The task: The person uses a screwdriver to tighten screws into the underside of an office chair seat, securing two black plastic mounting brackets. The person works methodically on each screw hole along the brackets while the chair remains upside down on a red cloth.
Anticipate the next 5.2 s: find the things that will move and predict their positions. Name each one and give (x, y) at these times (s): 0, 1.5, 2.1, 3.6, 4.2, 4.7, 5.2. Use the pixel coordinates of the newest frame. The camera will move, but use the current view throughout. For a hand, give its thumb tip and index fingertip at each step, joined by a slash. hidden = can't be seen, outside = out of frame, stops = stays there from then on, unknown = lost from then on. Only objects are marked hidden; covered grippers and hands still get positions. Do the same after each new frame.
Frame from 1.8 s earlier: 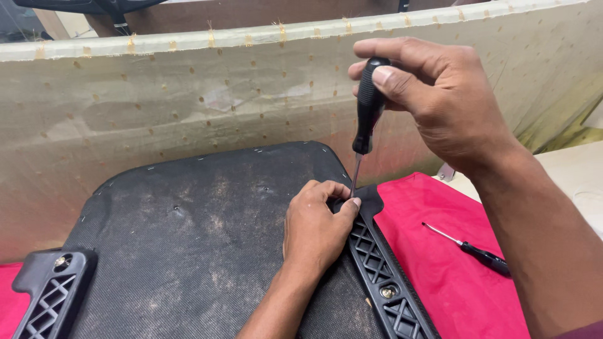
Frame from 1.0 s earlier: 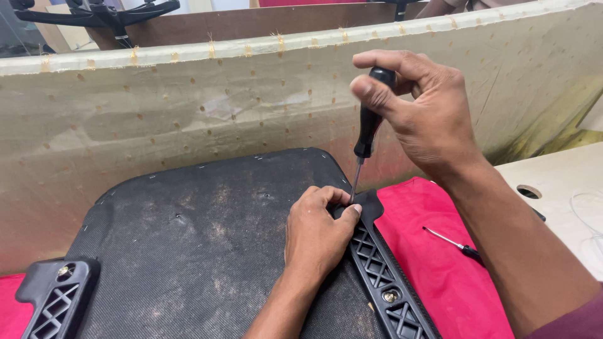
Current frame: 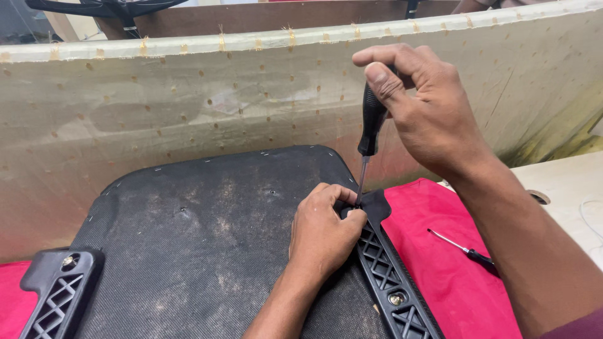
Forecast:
right hand: (366, 73)/(357, 64) (367, 92)/(364, 68) (362, 88)/(348, 71) (336, 97)/(346, 83) (352, 92)/(355, 72) (346, 97)/(351, 73) (353, 87)/(357, 73)

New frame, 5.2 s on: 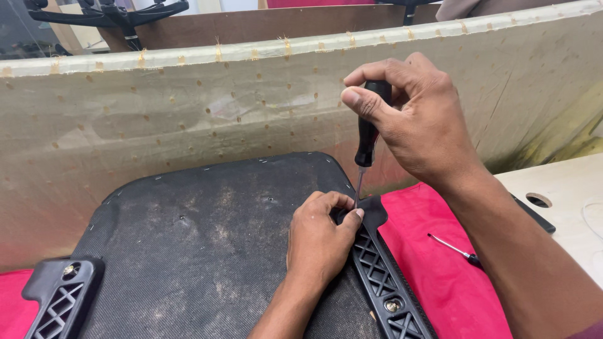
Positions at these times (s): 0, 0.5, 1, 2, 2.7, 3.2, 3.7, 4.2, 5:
left hand: (358, 212)/(349, 208) (358, 212)/(352, 204) (383, 226)/(354, 197) (386, 231)/(348, 204) (389, 231)/(348, 203) (384, 228)/(350, 200) (383, 219)/(357, 203) (367, 209)/(350, 209) (364, 209)/(351, 209)
right hand: (346, 97)/(351, 83) (343, 113)/(349, 86) (351, 110)/(341, 82) (375, 95)/(356, 73) (362, 107)/(353, 79) (368, 104)/(356, 69) (366, 100)/(362, 75) (346, 102)/(351, 84) (339, 96)/(335, 77)

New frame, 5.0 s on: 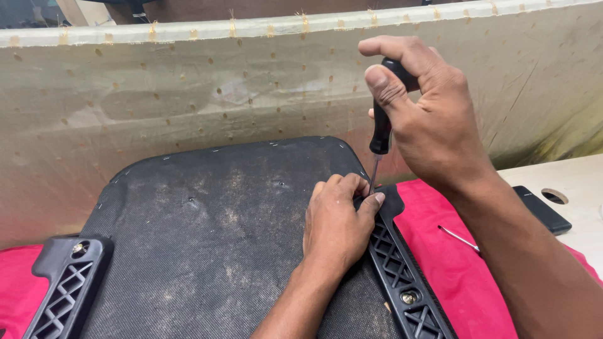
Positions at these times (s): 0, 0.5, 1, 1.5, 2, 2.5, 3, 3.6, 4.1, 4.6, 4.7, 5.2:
right hand: (366, 75)/(362, 54) (374, 97)/(368, 60) (383, 78)/(372, 57) (374, 86)/(382, 59) (399, 74)/(378, 54) (385, 83)/(386, 55) (372, 90)/(373, 54) (394, 85)/(368, 63) (389, 83)/(391, 55) (393, 75)/(384, 52) (389, 80)/(387, 55) (396, 78)/(381, 62)

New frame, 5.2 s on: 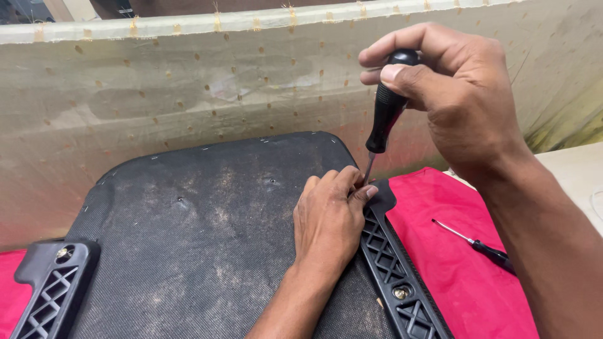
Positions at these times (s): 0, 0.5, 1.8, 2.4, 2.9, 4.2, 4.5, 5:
large black-handled screwdriver: (384, 119) (382, 118) (376, 118) (369, 127) (376, 126) (386, 118) (394, 122) (390, 119)
right hand: (387, 69)/(371, 53) (365, 77)/(371, 51) (377, 87)/(364, 48) (357, 102)/(343, 55) (363, 96)/(370, 53) (376, 84)/(385, 61) (382, 77)/(371, 49) (376, 79)/(384, 52)

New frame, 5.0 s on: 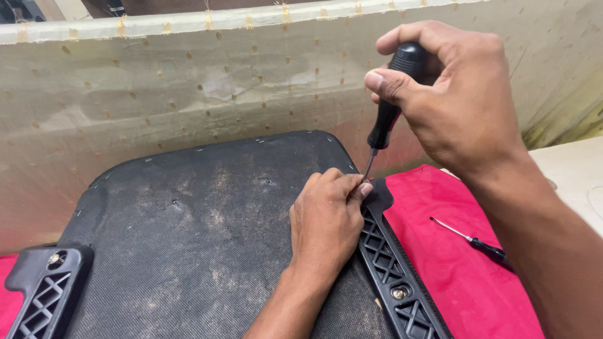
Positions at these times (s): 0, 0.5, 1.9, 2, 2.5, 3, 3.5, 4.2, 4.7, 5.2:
large black-handled screwdriver: (386, 116) (375, 117) (372, 116) (369, 118) (365, 119) (360, 110) (158, 164) outside outside outside
left hand: (368, 185)/(364, 184) (367, 184)/(362, 183) (368, 186)/(362, 188) (369, 187)/(362, 190) (368, 187)/(360, 189) (354, 216)/(347, 205) (243, 247)/(238, 237) (84, 255)/(75, 237) (95, 253)/(89, 235) (93, 251)/(93, 235)
right hand: (372, 75)/(379, 47) (360, 90)/(360, 49) (374, 72)/(360, 43) (369, 80)/(360, 48) (351, 94)/(342, 46) (335, 105)/(356, 30) (137, 152)/(155, 48) outside outside outside

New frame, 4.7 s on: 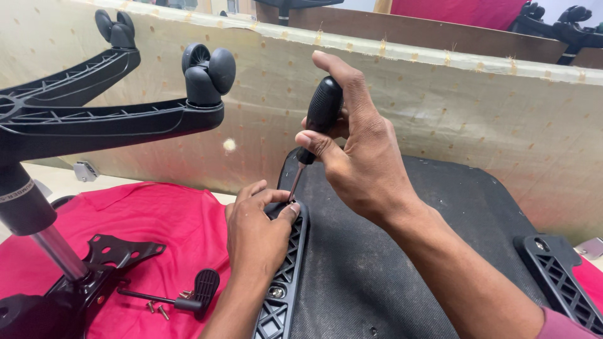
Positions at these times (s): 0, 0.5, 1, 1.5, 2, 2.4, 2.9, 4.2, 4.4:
large black-handled screwdriver: (313, 136) (309, 135) (299, 137) (307, 131) (316, 134) (296, 144) (298, 140) (310, 135) (310, 140)
metal bracket screw: (290, 202) (294, 203) (297, 205) (301, 207) (301, 203) (293, 206) (296, 206) (300, 208) (301, 209)
left hand: (295, 209)/(288, 195) (295, 207)/(290, 196) (287, 208)/(257, 207) (287, 200)/(304, 226) (298, 189)/(304, 206) (294, 193)/(301, 213) (296, 194)/(299, 215) (296, 195)/(297, 225) (296, 196)/(297, 228)
right hand: (298, 136)/(318, 58) (294, 139)/(309, 63) (292, 130)/(280, 64) (293, 93)/(293, 53) (293, 99)/(298, 61) (274, 124)/(285, 90) (272, 115)/(283, 77) (311, 90)/(303, 57) (293, 110)/(299, 74)

